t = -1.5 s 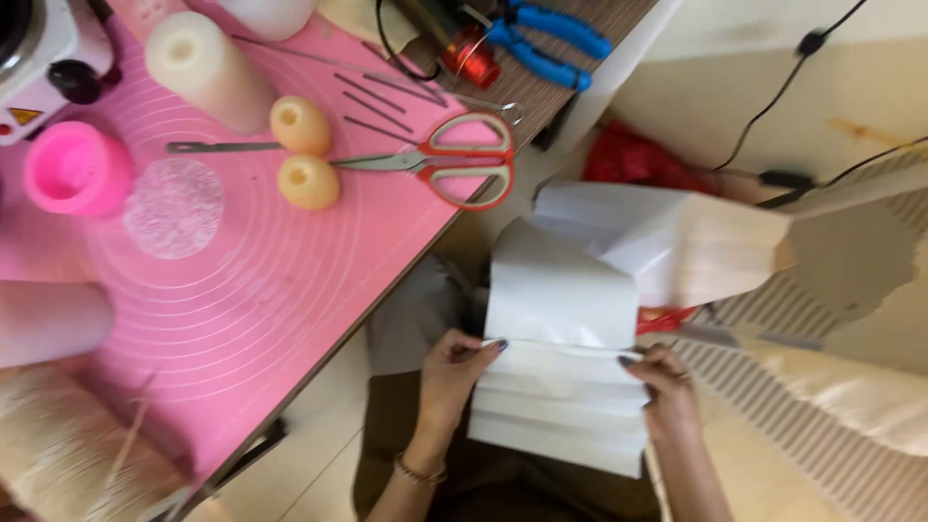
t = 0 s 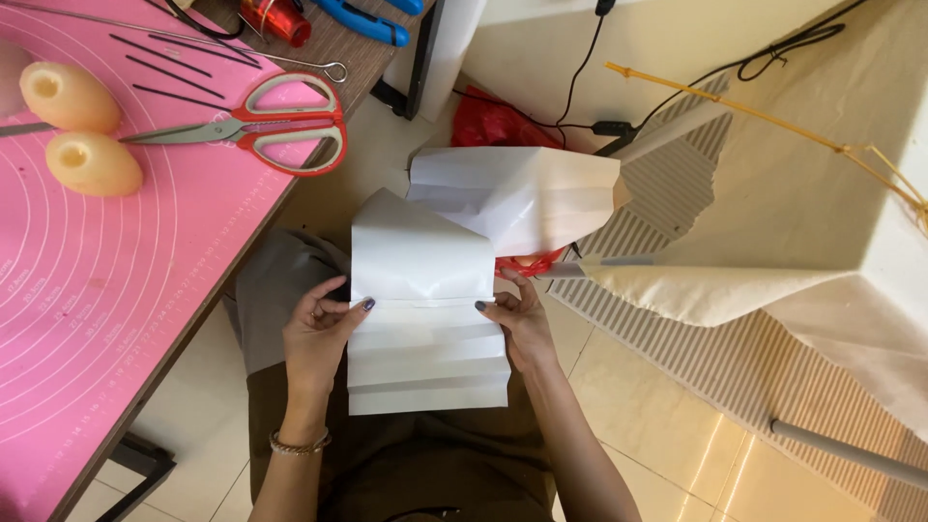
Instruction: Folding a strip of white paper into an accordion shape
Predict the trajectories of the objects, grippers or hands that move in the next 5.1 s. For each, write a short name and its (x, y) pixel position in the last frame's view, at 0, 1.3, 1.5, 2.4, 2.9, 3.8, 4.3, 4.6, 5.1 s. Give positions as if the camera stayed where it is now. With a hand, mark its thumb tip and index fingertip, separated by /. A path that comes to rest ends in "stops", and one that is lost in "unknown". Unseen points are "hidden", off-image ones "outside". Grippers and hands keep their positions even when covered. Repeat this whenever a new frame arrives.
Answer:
pleated white paper strip: (425, 310) (424, 305) (421, 303) (426, 317) (422, 315) (421, 317) (418, 325) (420, 377) (415, 512)
left hand: (370, 304)/(342, 282) (412, 357)/(419, 309) (402, 344)/(426, 304) (364, 342)/(366, 309) (365, 347)/(367, 306) (366, 352)/(367, 317) (358, 363)/(358, 338) (338, 478)/(338, 450) outside
right hand: (479, 307)/(502, 272) (427, 341)/(444, 291) (449, 330)/(460, 290) (485, 323)/(483, 293) (489, 333)/(483, 294) (487, 326)/(484, 299) (496, 330)/(499, 310) (540, 408)/(540, 390) outside

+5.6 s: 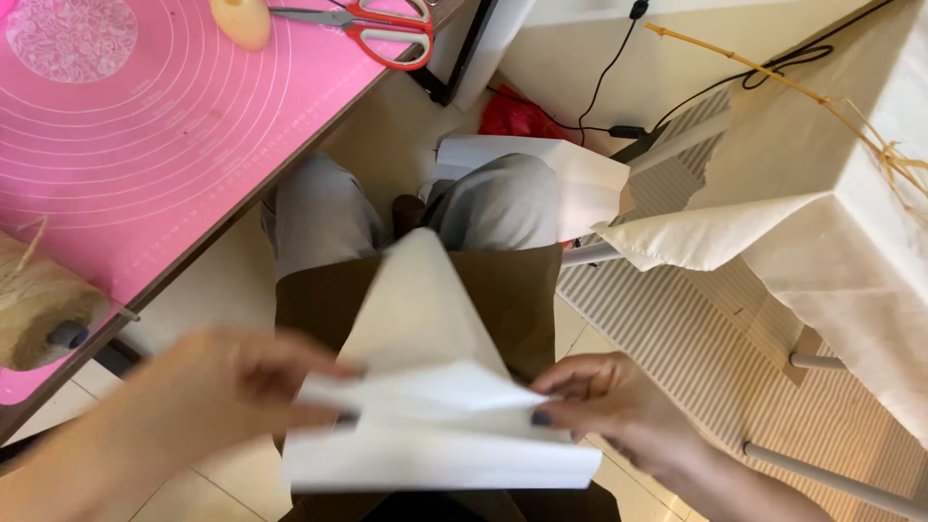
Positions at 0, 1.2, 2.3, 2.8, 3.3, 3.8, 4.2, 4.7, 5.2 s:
pleated white paper strip: (438, 394) (459, 217) (482, 244) (484, 258) (481, 256) (482, 247) (483, 252) (490, 246) (486, 238)
left hand: (331, 426)/(355, 386) (414, 162)/(397, 165) (473, 176)/(473, 165) (484, 218)/(491, 189) (475, 215)/(472, 182) (456, 217)/(453, 180) (442, 264)/(431, 231) (442, 230)/(450, 193) (420, 249)/(420, 230)
right hand: (544, 421)/(532, 397) (554, 200)/(546, 193) (515, 206)/(511, 180) (505, 206)/(500, 169) (510, 197)/(502, 174) (463, 233)/(451, 200) (454, 247)/(443, 212) (459, 258)/(444, 230) (458, 244)/(441, 219)

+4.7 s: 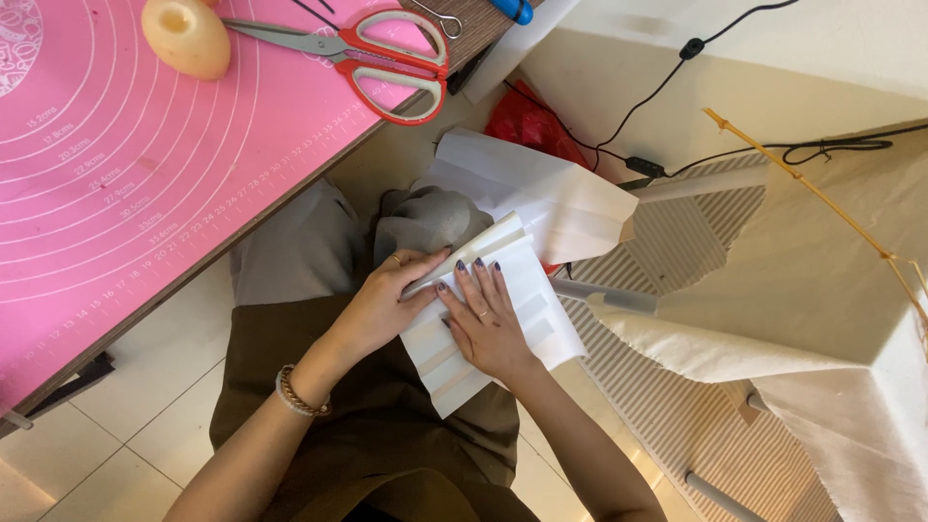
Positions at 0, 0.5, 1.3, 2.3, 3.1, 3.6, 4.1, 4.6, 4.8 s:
pleated white paper strip: (486, 319) (482, 308) (476, 294) (469, 312) (463, 333) (473, 330) (480, 328) stops
left hand: (434, 294)/(450, 251) (404, 311)/(408, 285) (415, 316)/(413, 294) (415, 304)/(412, 288) (419, 279)/(399, 252) (425, 270)/(398, 247) (438, 269)/(419, 247) stops
right hand: (448, 319)/(436, 287) (450, 301)/(434, 272) (449, 288)/(429, 265) (486, 254)/(504, 208) (511, 260)/(518, 216) (521, 259)/(537, 228) (530, 245)/(539, 247) (537, 242)/(545, 242) (526, 241)/(550, 228)

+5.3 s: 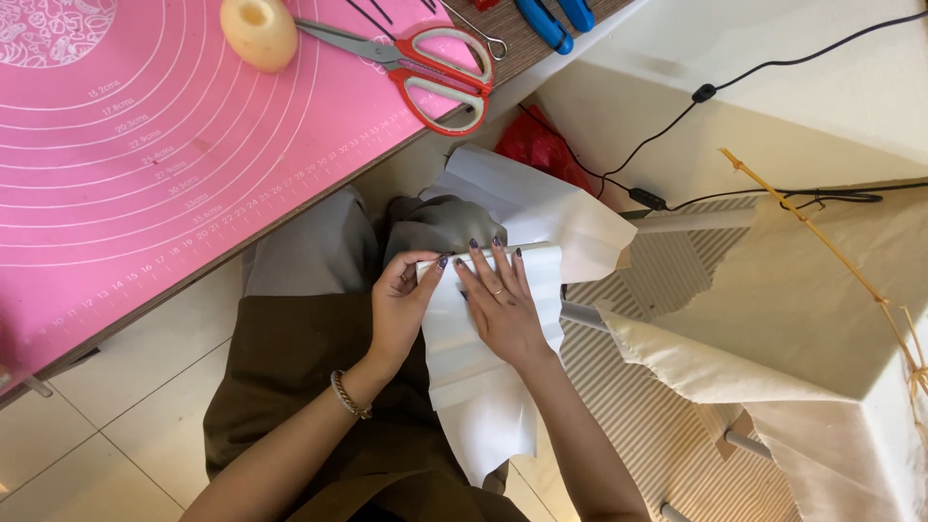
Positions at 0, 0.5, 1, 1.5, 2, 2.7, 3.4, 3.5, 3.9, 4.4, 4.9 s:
pleated white paper strip: (486, 341) (487, 338) (486, 337) (477, 342) (476, 343) (472, 343) (466, 349) (467, 351) (479, 333) (483, 321) (478, 343)
left hand: (446, 264)/(439, 252) (429, 258)/(432, 247) (421, 281)/(425, 252) (429, 268)/(428, 248) (420, 260)/(423, 249) (433, 267)/(427, 257) (442, 265)/(436, 260) (436, 263)/(436, 259) (422, 267)/(419, 261) (409, 332)/(403, 305) (407, 363)/(406, 328)
right hand: (470, 292)/(454, 264) (464, 291)/(451, 259) (463, 291)/(450, 260) (457, 296)/(452, 263) (454, 299)/(452, 265) (477, 290)/(492, 251) (500, 263)/(495, 247) (501, 261)/(495, 246) (600, 341)/(601, 325) (507, 377)/(521, 345) (506, 361)/(498, 333)

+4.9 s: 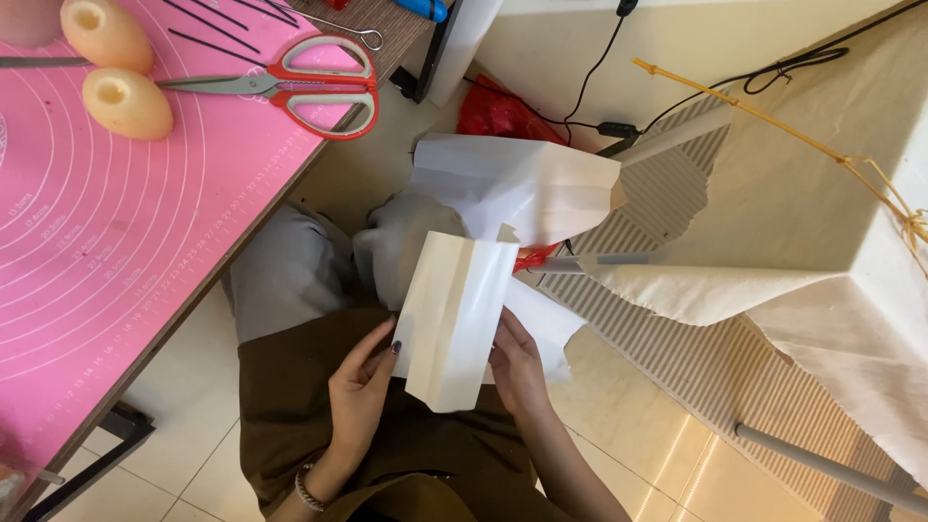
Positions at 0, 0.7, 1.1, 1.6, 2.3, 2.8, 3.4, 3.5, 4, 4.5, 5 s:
pleated white paper strip: (464, 319) (455, 310) (467, 314) (461, 320) (456, 295) (446, 292) (453, 306) (457, 307) (448, 308) (421, 314) (420, 317)
left hand: (397, 356)/(388, 325) (438, 315)/(416, 284) (434, 319)/(418, 272) (424, 338)/(434, 319) (444, 316)/(436, 305) (421, 307)/(418, 302) (399, 313)/(384, 310) (407, 316)/(407, 316) (396, 316)/(370, 285) (359, 317)/(360, 297) (385, 319)/(396, 307)
right hand: (497, 328)/(486, 303) (465, 337)/(490, 292) (454, 340)/(464, 297) (437, 370)/(439, 316) (453, 308)/(468, 298) (433, 311)/(447, 292) (407, 317)/(411, 293) (416, 315)/(412, 293) (410, 327)/(427, 292) (387, 364)/(397, 317) (404, 354)/(413, 305)

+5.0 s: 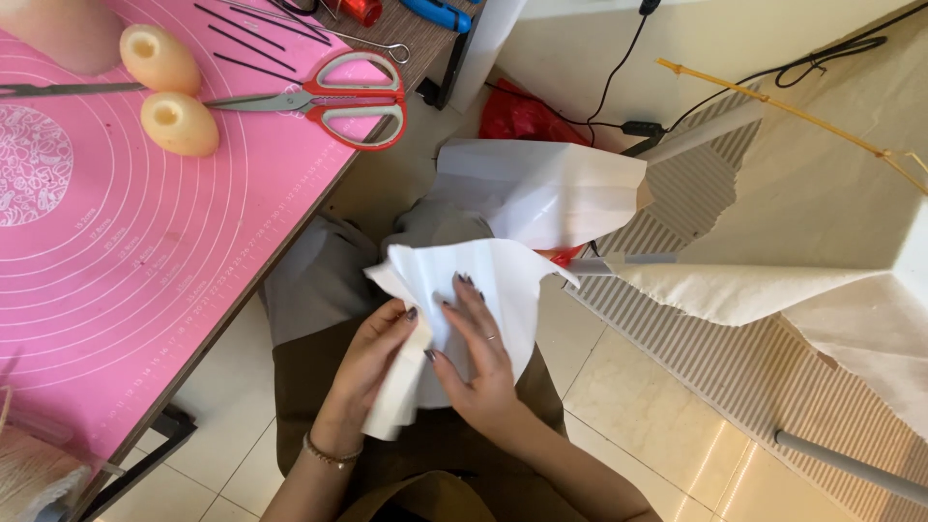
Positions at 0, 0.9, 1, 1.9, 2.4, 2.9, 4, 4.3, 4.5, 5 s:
pleated white paper strip: (447, 319) (597, 234) (658, 208) (405, 311) (406, 306) (422, 305) (432, 301) stops
left hand: (412, 322)/(422, 309) (458, 300)/(470, 178) (513, 359)/(469, 141) (371, 415)/(375, 410) (375, 398)/(383, 385) (420, 400)/(430, 371) (399, 402)/(401, 390) (394, 407)/(380, 368) (392, 412)/(378, 349) (379, 381)/(390, 354)
right hand: (432, 354)/(441, 306) (688, 191)/(744, 100) (810, 178)/outside (462, 378)/(456, 385) (463, 370)/(457, 371) (471, 370)/(463, 370) (469, 384)/(469, 387) (480, 373)/(477, 378) (482, 366)/(479, 372) (465, 371)/(463, 369)

